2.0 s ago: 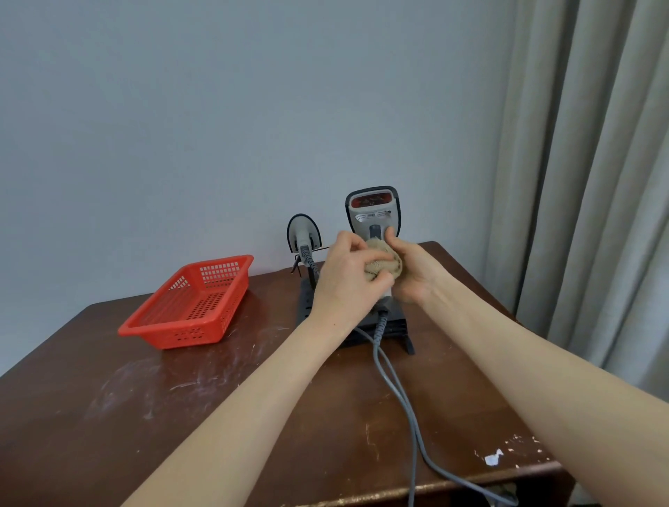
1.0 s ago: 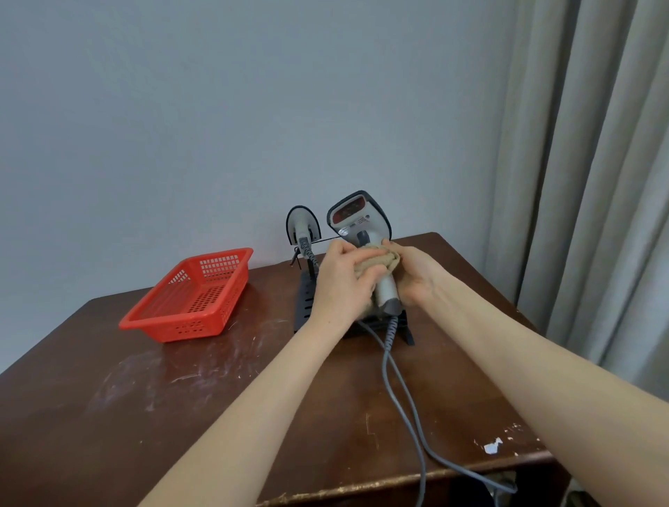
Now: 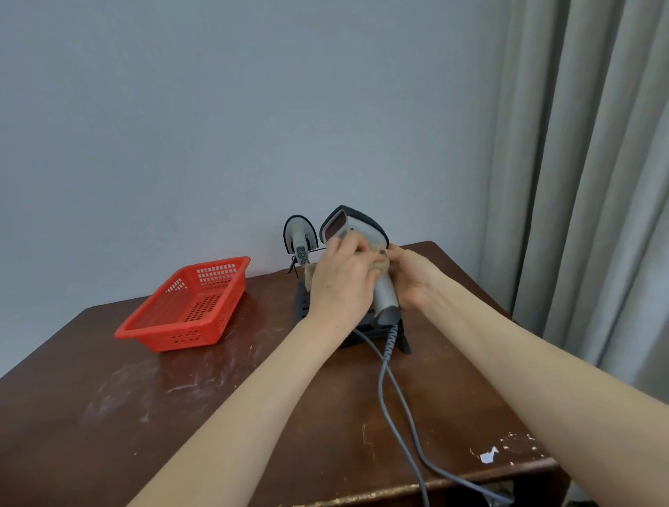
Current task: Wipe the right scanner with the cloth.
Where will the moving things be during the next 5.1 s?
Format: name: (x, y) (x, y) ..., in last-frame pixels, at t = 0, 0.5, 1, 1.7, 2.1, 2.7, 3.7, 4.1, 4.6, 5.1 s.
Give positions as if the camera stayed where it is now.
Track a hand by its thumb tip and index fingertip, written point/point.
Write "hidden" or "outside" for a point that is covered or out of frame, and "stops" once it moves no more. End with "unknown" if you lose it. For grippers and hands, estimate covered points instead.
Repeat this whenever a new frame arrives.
gray corded barcode scanner: (374, 246) (370, 253) (378, 242) (388, 245) (376, 263) (359, 266) (379, 247) (385, 240) (377, 248) (373, 253)
beige cloth: (378, 266) (329, 300) (372, 289) (363, 301) (341, 267) (337, 276) (353, 267) (365, 258) (357, 283) (355, 293)
left hand: (378, 263)/(382, 253) (396, 289)/(406, 289) (372, 272)/(379, 260) (359, 274)/(367, 262) (333, 251)/(328, 238) (358, 262)/(362, 267) (342, 252)/(346, 250) (374, 248)/(377, 248) (361, 239)/(371, 261) (369, 250)/(376, 264)
right hand: (371, 253)/(369, 248) (378, 250)/(385, 254) (382, 243)/(362, 254) (395, 242)/(371, 254) (383, 247)/(358, 269) (358, 248)/(347, 270) (383, 228)/(353, 256) (390, 221)/(362, 248) (381, 231)/(351, 259) (376, 235)/(349, 262)

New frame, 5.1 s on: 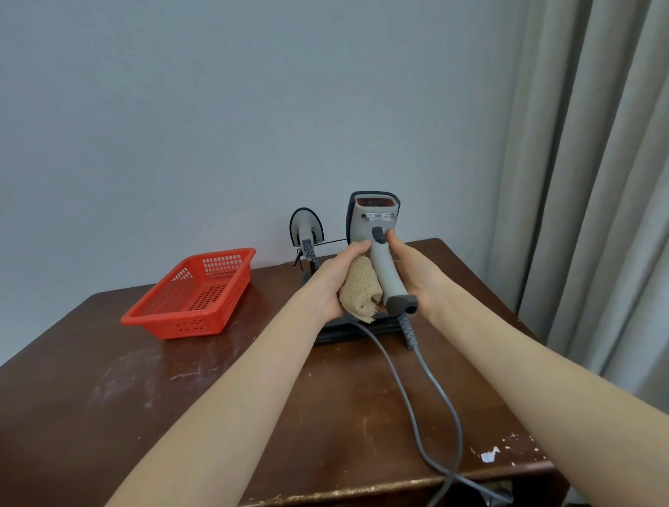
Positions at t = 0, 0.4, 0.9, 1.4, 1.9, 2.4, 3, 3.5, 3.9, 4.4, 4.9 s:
gray corded barcode scanner: (379, 248) (370, 250) (361, 247) (357, 243) (338, 250) (314, 265) (339, 261) (364, 271) stops
beige cloth: (360, 287) (353, 292) (348, 295) (351, 299) (382, 277) (369, 299) (388, 278) (404, 246) (396, 254) (386, 236) (387, 233)
left hand: (375, 245)/(382, 259) (371, 244)/(373, 254) (360, 240)/(363, 251) (357, 237)/(360, 246) (334, 240)/(350, 255) (309, 253)/(324, 265) (332, 247)/(353, 257) (353, 253)/(384, 266) (356, 253)/(382, 271) (359, 249)/(386, 277) (357, 251)/(382, 280)
right hand: (383, 230)/(355, 256) (369, 228)/(346, 260) (363, 271)/(353, 280) (371, 276)/(366, 285) (372, 246)/(366, 245) (344, 286)/(333, 282) (381, 260)/(375, 260) (395, 220)/(405, 227) (393, 230)/(395, 239) (388, 232)/(397, 243) (390, 231)/(389, 238)

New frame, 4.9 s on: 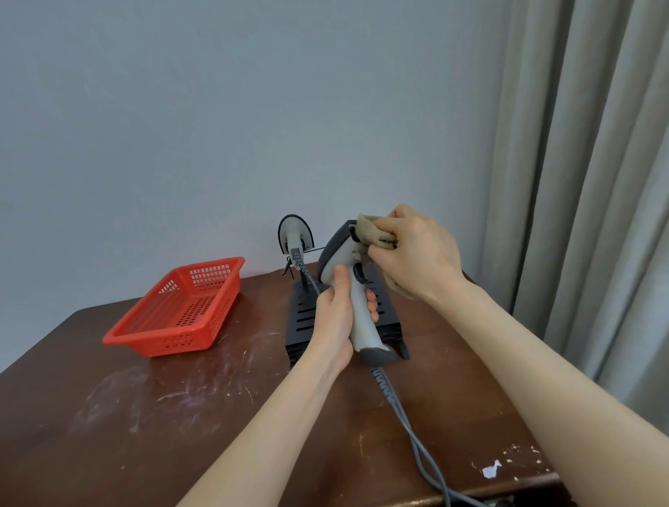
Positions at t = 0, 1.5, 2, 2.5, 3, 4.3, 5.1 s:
beige cloth: (376, 240) (403, 298) (415, 296) (418, 297) (413, 293) (396, 292) (396, 290)
right hand: (379, 239)/(379, 246) (391, 241)/(390, 244) (393, 239)/(374, 233) (391, 239)/(374, 236) (384, 236)/(367, 235) (369, 229)/(381, 245) (378, 235)/(369, 241)

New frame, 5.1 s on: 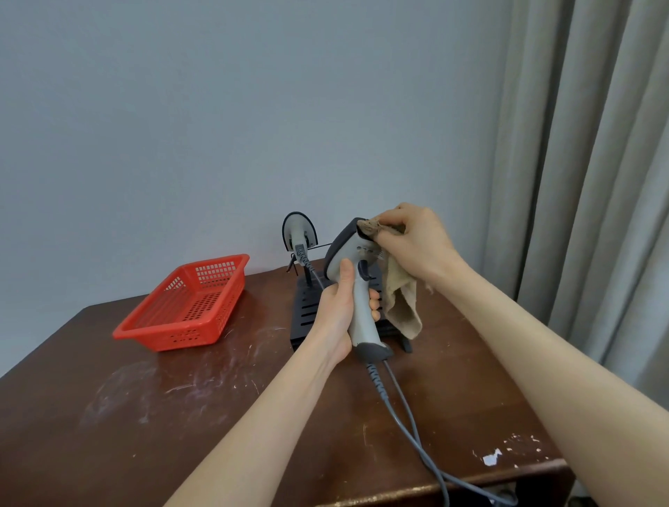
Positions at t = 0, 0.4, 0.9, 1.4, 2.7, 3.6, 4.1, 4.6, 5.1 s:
beige cloth: (398, 284) (403, 284) (395, 289) (411, 307) (397, 292) (403, 306) (414, 301) (418, 304) (402, 311)
left hand: (354, 255)/(376, 282) (357, 257)/(375, 286) (348, 259)/(372, 289) (351, 261)/(371, 293) (353, 261)/(378, 291) (355, 262)/(376, 294) (357, 266)/(375, 299) (342, 260)/(366, 296) (353, 263)/(372, 298)
right hand: (381, 230)/(372, 236) (378, 233)/(376, 246) (372, 236)/(356, 235) (387, 235)/(377, 236) (368, 234)/(359, 232) (388, 231)/(374, 229) (394, 247)/(383, 252) (398, 231)/(391, 233) (369, 237)/(364, 243)

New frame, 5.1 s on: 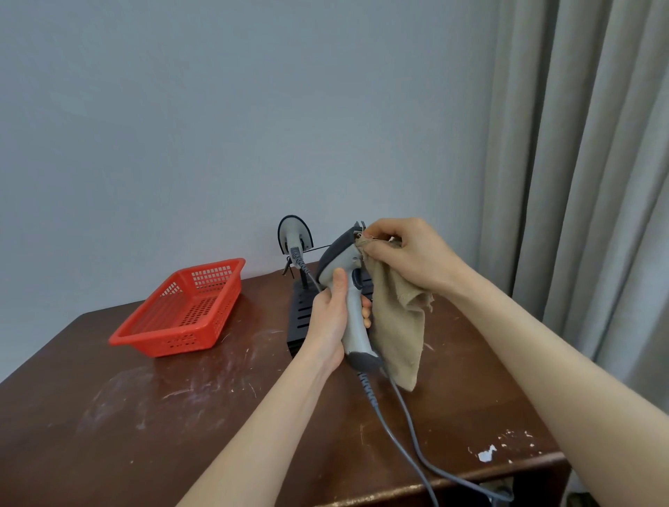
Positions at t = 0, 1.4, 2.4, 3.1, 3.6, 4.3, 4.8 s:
beige cloth: (396, 310) (389, 298) (399, 294) (392, 294) stops
right hand: (362, 238)/(358, 244) (359, 238)/(353, 243) (369, 235)/(376, 244) (364, 239)/(352, 237) (374, 244)/(356, 237) (365, 241)/(359, 245) (361, 233)/(363, 235)

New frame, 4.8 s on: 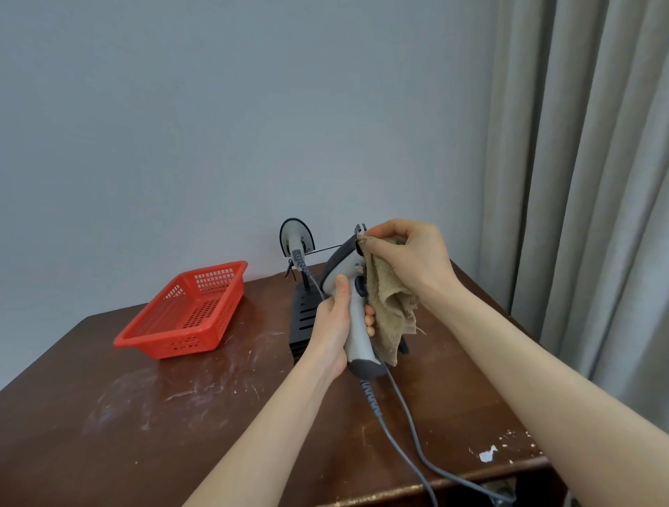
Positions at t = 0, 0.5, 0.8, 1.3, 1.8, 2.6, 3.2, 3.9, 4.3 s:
beige cloth: (390, 297) (394, 301) (399, 301) (395, 307) (400, 303) (391, 292) (408, 309) (402, 312) (403, 315)
right hand: (361, 236)/(363, 237) (375, 251)/(373, 236) (405, 250)/(395, 239) (377, 250)/(365, 246) (401, 247)/(385, 244) (365, 244)/(369, 232) (412, 248)/(397, 238) (391, 253)/(373, 244) (399, 255)/(380, 253)

